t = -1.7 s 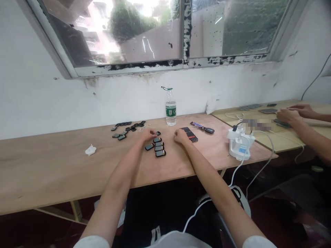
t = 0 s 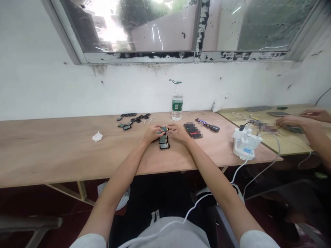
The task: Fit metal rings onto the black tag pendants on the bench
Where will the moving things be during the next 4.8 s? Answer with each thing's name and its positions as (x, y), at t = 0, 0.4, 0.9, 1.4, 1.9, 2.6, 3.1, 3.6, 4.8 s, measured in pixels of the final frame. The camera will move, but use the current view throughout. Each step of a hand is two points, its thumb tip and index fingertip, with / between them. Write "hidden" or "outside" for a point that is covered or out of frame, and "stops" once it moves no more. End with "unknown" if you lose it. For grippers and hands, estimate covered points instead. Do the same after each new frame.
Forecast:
black tag pendant: (164, 129) (153, 129) (153, 135) (153, 135) (153, 135) (153, 135) (153, 135) (151, 132) (164, 130)
left hand: (163, 132)/(162, 132) (154, 130)/(152, 132) (148, 122)/(148, 129) (137, 120)/(142, 129) (139, 126)/(142, 125) (145, 130)/(145, 127) (149, 131)/(153, 130) (153, 131)/(151, 133) (164, 133)/(164, 132)
right hand: (168, 130)/(166, 126) (175, 127)/(171, 125) (175, 127)/(171, 128) (176, 122)/(176, 130) (179, 127)/(175, 125) (177, 132)/(175, 131) (174, 135)/(171, 134) (175, 136)/(169, 134) (167, 134)/(167, 130)

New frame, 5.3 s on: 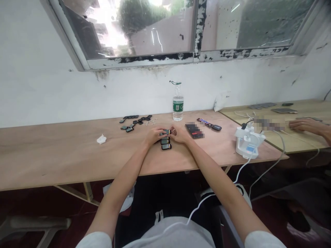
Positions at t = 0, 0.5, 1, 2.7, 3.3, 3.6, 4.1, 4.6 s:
right hand: (169, 135)/(171, 132) (168, 134)/(170, 130) (169, 134)/(165, 130) (181, 132)/(177, 130) (170, 135)/(171, 132) (170, 136)/(172, 132) (181, 124)/(180, 123) (185, 125)/(183, 128)

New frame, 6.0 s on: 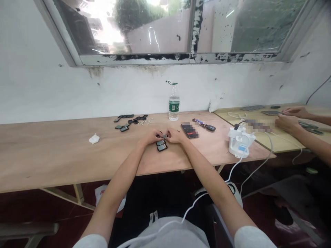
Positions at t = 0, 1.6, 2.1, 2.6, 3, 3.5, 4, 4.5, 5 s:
left hand: (163, 139)/(163, 139) (165, 142)/(163, 142) (165, 143)/(163, 142) (164, 143)/(162, 142) (164, 142)/(163, 141) (164, 140)/(163, 140) (166, 143)/(163, 142) (164, 152)/(158, 147) (164, 149)/(163, 145)
right hand: (167, 138)/(166, 135) (170, 130)/(169, 132) (168, 142)/(167, 139) (166, 140)/(167, 137) (175, 131)/(174, 129) (179, 125)/(176, 126) (178, 131)/(173, 128) (180, 123)/(177, 123) (175, 126)/(172, 127)

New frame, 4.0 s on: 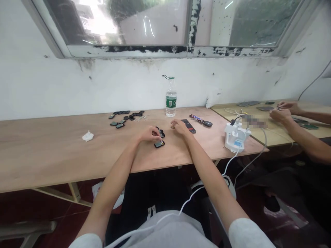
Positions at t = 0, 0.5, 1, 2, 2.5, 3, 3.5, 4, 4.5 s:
black tag pendant: (159, 144) (161, 143) (162, 141) (160, 135) (160, 135) (160, 135) (160, 135) (164, 139) (162, 140)
left hand: (162, 140)/(160, 138) (161, 149)/(155, 143) (161, 145)/(160, 142) (158, 129)/(157, 129) (160, 129)/(158, 128) (160, 131)/(158, 129) (161, 131)/(158, 130) (165, 142)/(164, 140) (160, 132)/(158, 133)
right hand: (175, 128)/(170, 124) (177, 119)/(174, 119) (172, 122)/(169, 123) (159, 130)/(161, 126) (161, 130)/(162, 125) (161, 131)/(163, 127) (166, 120)/(168, 120) (170, 130)/(168, 129) (177, 117)/(176, 117)

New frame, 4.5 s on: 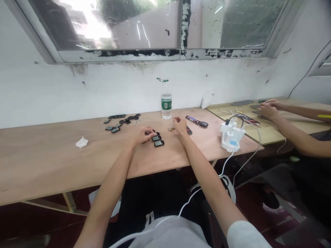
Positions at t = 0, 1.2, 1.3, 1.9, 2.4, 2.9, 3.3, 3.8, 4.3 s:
black tag pendant: hidden (155, 133) (154, 134) (148, 133) (143, 134) (143, 132) (141, 132) stops
left hand: (156, 135)/(154, 137) (155, 136)/(154, 135) (155, 137)/(154, 135) (152, 134)/(150, 133) (149, 140)/(141, 140) (142, 129)/(141, 131) (147, 131)/(146, 132) (143, 134)/(142, 134) (144, 135)/(141, 135)
right hand: (173, 120)/(172, 119) (157, 137)/(157, 132) (157, 137)/(158, 132) (160, 127)/(161, 126) (169, 126)/(166, 126) (174, 124)/(170, 123) (171, 129)/(168, 129) (170, 132)/(166, 131) (170, 133)/(165, 132)

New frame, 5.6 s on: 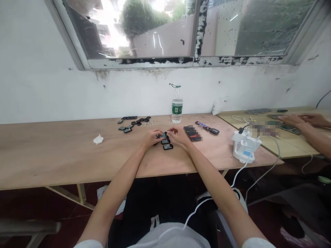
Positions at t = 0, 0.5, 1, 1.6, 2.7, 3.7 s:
black tag pendant: (162, 136) (161, 135) (158, 133) (150, 136) hidden hidden
left hand: (163, 138)/(163, 136) (163, 137)/(162, 136) (161, 134)/(158, 134) (153, 136)/(149, 137) (161, 136)/(160, 135) (166, 135)/(167, 133)
right hand: (168, 131)/(167, 132) (165, 134)/(165, 132) (171, 130)/(170, 129) (180, 135)/(177, 134) (175, 135)/(174, 134) (170, 130)/(171, 130)

